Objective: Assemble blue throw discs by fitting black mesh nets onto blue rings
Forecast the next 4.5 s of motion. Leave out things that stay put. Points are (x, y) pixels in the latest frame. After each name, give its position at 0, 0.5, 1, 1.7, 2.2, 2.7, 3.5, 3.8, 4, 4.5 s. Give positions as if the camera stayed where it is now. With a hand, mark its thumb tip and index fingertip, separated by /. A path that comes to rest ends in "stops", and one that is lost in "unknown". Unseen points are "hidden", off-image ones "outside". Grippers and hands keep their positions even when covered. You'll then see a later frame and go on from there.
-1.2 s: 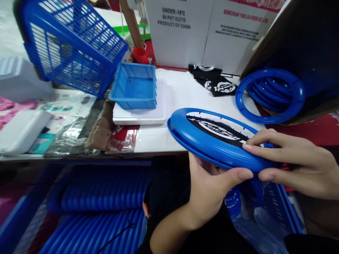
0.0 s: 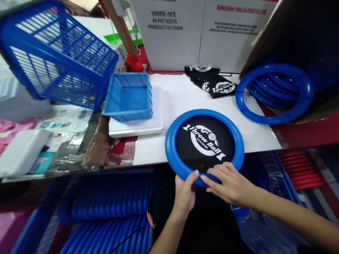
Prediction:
blue throw disc with black mesh net: (204, 147) (205, 145) (204, 146) (206, 148) (211, 151) (231, 174) (214, 176) (212, 176) (206, 180) (206, 185)
left hand: (200, 169)/(192, 171) (198, 170)/(188, 167) (197, 173)/(186, 165) (198, 174)/(189, 162) (195, 176)/(188, 162) (195, 192)/(200, 180) (191, 189)/(202, 181) (190, 189)/(199, 182) (184, 189)/(187, 184) (180, 194)/(181, 188)
right hand: (208, 188)/(202, 177) (233, 165)/(233, 158) (239, 160)/(229, 158) (239, 161)/(232, 158) (240, 161)/(236, 158) (268, 184)/(283, 150) (214, 197)/(215, 187) (215, 192)/(210, 178) (229, 183)/(221, 171) (228, 201)/(221, 184)

